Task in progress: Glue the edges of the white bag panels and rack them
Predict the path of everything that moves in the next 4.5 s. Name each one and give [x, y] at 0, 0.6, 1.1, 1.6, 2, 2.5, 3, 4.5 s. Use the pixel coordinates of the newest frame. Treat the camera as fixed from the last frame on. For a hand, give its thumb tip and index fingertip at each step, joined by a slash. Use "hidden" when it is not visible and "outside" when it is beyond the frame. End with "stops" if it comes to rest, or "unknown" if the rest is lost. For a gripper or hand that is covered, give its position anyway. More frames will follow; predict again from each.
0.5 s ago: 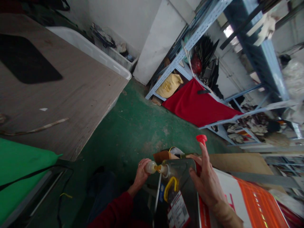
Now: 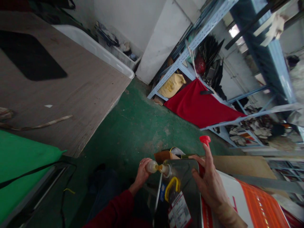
small translucent plastic bottle: [152, 167] [151, 167] [151, 167] [151, 167] [152, 167] [153, 167] [155, 168] [158, 168]
large metal glue can with yellow handle: [189, 196] [189, 196] [189, 196] [189, 196] [191, 197] [193, 197] [200, 198] [207, 198]
red plastic cap: [205, 139] [205, 139] [204, 139] [205, 139] [208, 140] [210, 140] [217, 141] [224, 143]
left hand: [153, 169]/[152, 161] [151, 170]/[152, 162] [151, 170]/[152, 162] [152, 170]/[152, 162] [154, 170]/[153, 162] [156, 171]/[154, 162] [157, 172]/[156, 163] [161, 173]/[159, 162]
right hand: [195, 168]/[205, 145] [195, 167]/[204, 145] [195, 167]/[204, 145] [195, 167]/[204, 145] [198, 167]/[208, 145] [200, 168]/[210, 146] [207, 170]/[218, 147] [214, 170]/[225, 148]

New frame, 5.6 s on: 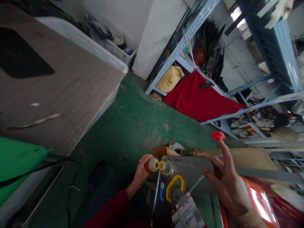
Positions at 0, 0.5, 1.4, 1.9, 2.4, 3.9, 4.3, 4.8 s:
large metal glue can with yellow handle: [197, 196] [197, 196] [189, 194] [188, 193] [185, 192] [188, 194] stops
red plastic cap: [218, 136] [218, 136] [209, 135] [207, 134] stops
right hand: [206, 164]/[219, 141] [206, 165]/[219, 142] [198, 163]/[209, 140] [196, 164]/[207, 140] [194, 164]/[204, 140] [196, 164]/[207, 140] stops

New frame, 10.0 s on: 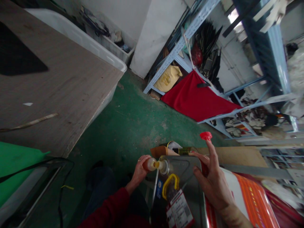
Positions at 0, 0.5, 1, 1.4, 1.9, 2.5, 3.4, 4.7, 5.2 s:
small translucent plastic bottle: [150, 165] [150, 165] [151, 165] [151, 165] [151, 165] [150, 165] [152, 170] [202, 168] [213, 169]
large metal glue can with yellow handle: [189, 194] [191, 195] [196, 195] [196, 195] [197, 197] [198, 199] [210, 202] outside outside
red plastic cap: [206, 136] [208, 136] [214, 137] [215, 137] [216, 137] [216, 137] [226, 137] outside outside
left hand: [153, 168]/[151, 158] [154, 168]/[152, 158] [155, 169]/[153, 158] [154, 168]/[153, 158] [150, 167]/[152, 158] [147, 167]/[151, 158] [153, 173]/[155, 163] [208, 179]/[201, 159] [221, 181]/[209, 159]
right hand: [196, 165]/[207, 141] [199, 165]/[210, 142] [204, 165]/[217, 143] [205, 166]/[217, 143] [205, 167]/[217, 143] [205, 167]/[218, 143] [216, 168]/[228, 143] outside outside

